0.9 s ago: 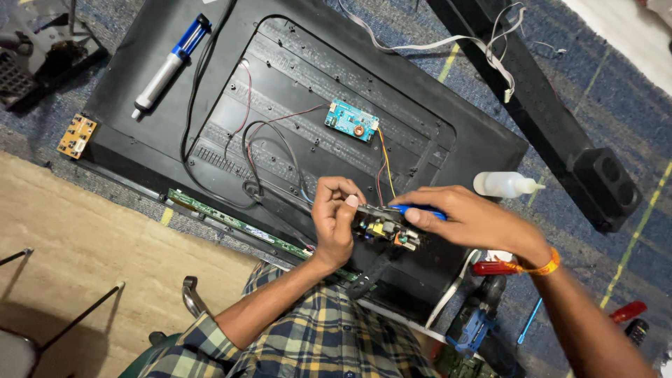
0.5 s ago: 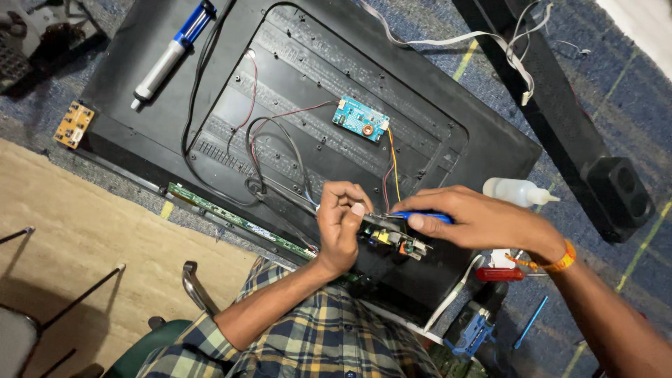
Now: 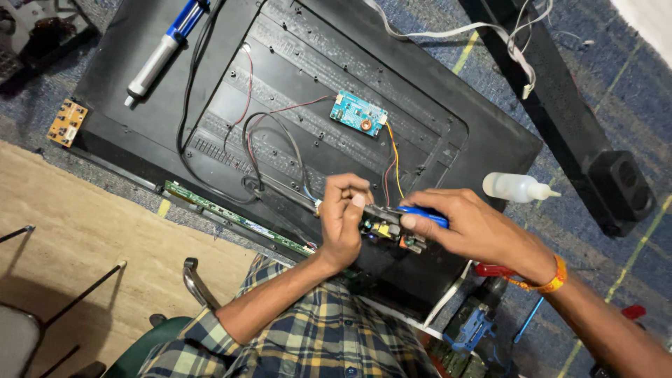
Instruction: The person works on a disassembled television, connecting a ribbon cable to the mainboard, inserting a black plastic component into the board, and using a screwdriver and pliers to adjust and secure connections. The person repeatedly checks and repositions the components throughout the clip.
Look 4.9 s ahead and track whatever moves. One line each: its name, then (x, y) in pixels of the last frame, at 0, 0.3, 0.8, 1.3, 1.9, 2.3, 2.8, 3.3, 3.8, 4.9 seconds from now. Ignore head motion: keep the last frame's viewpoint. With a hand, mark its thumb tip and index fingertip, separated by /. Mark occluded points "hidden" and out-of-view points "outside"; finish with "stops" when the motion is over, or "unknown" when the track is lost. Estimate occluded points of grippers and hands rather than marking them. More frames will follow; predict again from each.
blue-handled cutting pliers: (418, 214) (419, 218) (419, 214) (421, 207) (420, 209) (420, 211) (426, 210) (419, 209) (410, 207) (425, 193)
left hand: (360, 197)/(360, 183) (358, 201)/(356, 191) (357, 204)/(356, 194) (357, 206)/(356, 198) (358, 207)/(356, 200) (356, 206)/(358, 197) (357, 208)/(357, 200) (354, 208)/(360, 196) (355, 206)/(355, 195) (356, 203)/(359, 191)
right hand: (404, 224)/(400, 211) (412, 226)/(401, 211) (412, 226)/(391, 208) (412, 234)/(392, 206) (409, 227)/(386, 209) (408, 228)/(396, 207) (409, 223)/(404, 213) (390, 228)/(390, 221) (403, 233)/(388, 189) (412, 211)/(387, 190)

